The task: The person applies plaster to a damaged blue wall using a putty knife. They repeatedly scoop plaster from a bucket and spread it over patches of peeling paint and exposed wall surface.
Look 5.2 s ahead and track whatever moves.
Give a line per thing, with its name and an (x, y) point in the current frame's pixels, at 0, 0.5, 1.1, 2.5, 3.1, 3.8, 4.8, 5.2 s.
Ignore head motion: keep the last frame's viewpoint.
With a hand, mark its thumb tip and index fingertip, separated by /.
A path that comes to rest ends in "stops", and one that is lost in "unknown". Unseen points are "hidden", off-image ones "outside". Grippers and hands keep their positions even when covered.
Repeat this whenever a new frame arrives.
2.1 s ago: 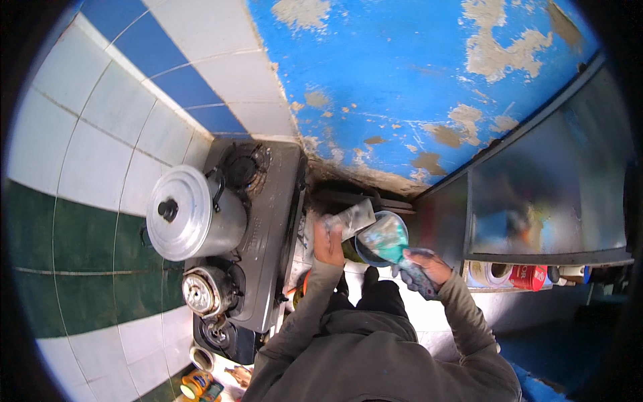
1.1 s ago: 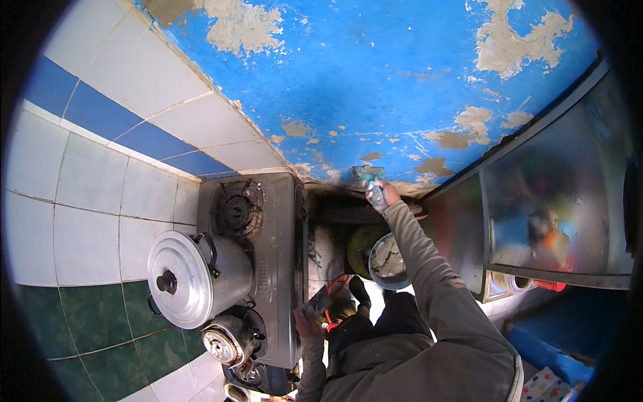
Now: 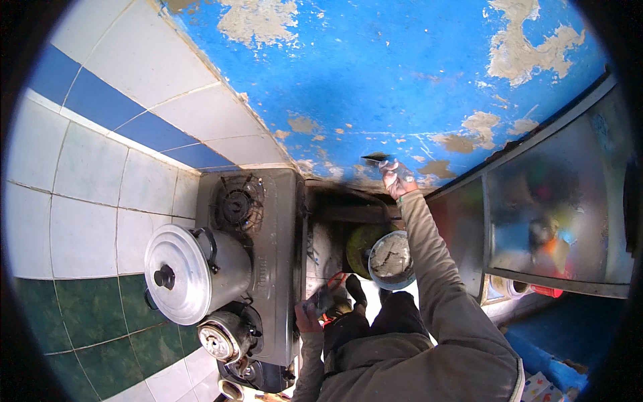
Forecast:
green putty knife: (384, 166) (410, 174) (393, 159) (404, 255) (390, 257) (420, 271) (429, 286) (449, 251)
flat metal scraper plate: (318, 301) (324, 302) (320, 306) (377, 295) (377, 294) (372, 284) (377, 285) (355, 276)
left hand: (310, 307)/(307, 304) (314, 307)/(310, 303) (311, 311)/(307, 309) (373, 274)/(364, 258) (373, 277)/(369, 258) (357, 277)/(358, 273) (365, 283)/(360, 273) (334, 282)/(331, 275)
right hand: (396, 158)/(390, 160) (423, 173)/(409, 176) (411, 154)/(401, 155) (420, 255)/(421, 254) (399, 256)/(401, 252) (432, 283)/(430, 275) (450, 303)/(437, 286) (457, 272)/(454, 256)

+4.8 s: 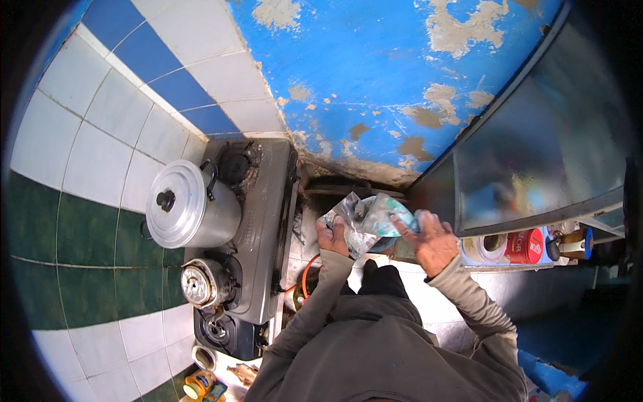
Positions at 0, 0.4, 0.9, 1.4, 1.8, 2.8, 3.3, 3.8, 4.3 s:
green putty knife: (394, 220) (416, 202) (388, 161) (376, 142) (382, 150) (385, 141) (365, 131) (340, 109) (360, 120)
flat metal scraper plate: (349, 225) (330, 213) (290, 244) (276, 254) (275, 252) (287, 249) (281, 255) (271, 257) (278, 259)
left hand: (338, 220)/(335, 214) (311, 215)/(309, 212) (271, 243)/(273, 239) (268, 256)/(259, 244) (269, 254)/(257, 243) (291, 256)/(273, 246) (280, 251)/(263, 244) (264, 254)/(252, 250) (266, 254)/(257, 250)
right hand: (415, 241)/(401, 219) (424, 222)/(422, 209) (384, 166)/(382, 163) (367, 140)/(379, 141) (371, 149)/(377, 147) (375, 140)/(381, 141) (356, 131)/(363, 131) (318, 104)/(337, 110) (347, 116)/(356, 119)

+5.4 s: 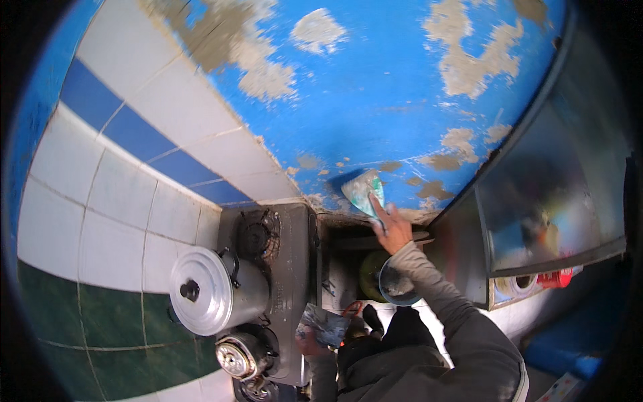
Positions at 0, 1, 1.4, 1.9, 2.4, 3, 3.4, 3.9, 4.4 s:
green putty knife: (368, 195) (357, 158) (394, 156) (370, 167) (374, 145) (374, 146) (383, 173) (382, 165) (374, 278)
flat metal scraper plate: (323, 326) (341, 332) (340, 335) (336, 340) (341, 332) (340, 333) (338, 335) (343, 332) (342, 311)
left hand: (307, 329)/(304, 328) (327, 338)/(325, 333) (326, 342)/(326, 337) (323, 347)/(322, 342) (328, 339)/(328, 334) (327, 340)/(327, 335) (325, 343)/(324, 338) (329, 339)/(330, 334) (330, 315)/(326, 308)
right hand: (376, 221)/(373, 197) (390, 164)/(362, 159) (419, 175)/(392, 162) (390, 184)/(368, 169) (409, 151)/(375, 150) (391, 178)/(371, 153) (399, 193)/(381, 173) (396, 191)/(378, 168) (400, 280)/(379, 265)

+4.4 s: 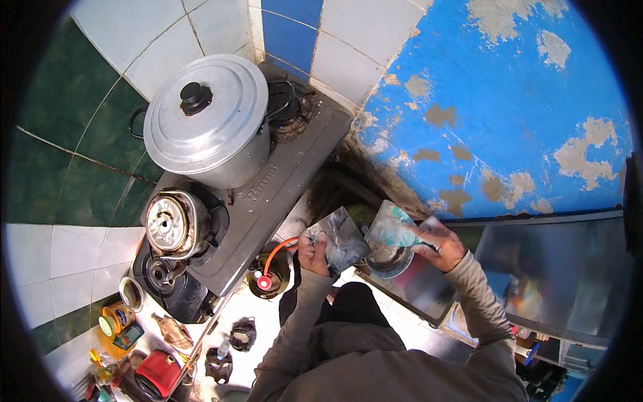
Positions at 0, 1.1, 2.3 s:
green putty knife: (396, 229) (410, 111) (404, 87)
flat metal scraper plate: (337, 241) (324, 253) (311, 260)
left hand: (322, 237)/(320, 228) (310, 254)/(306, 246) (300, 264)/(293, 253)
right hand: (418, 248)/(412, 221) (430, 142)/(414, 114) (418, 114)/(402, 88)

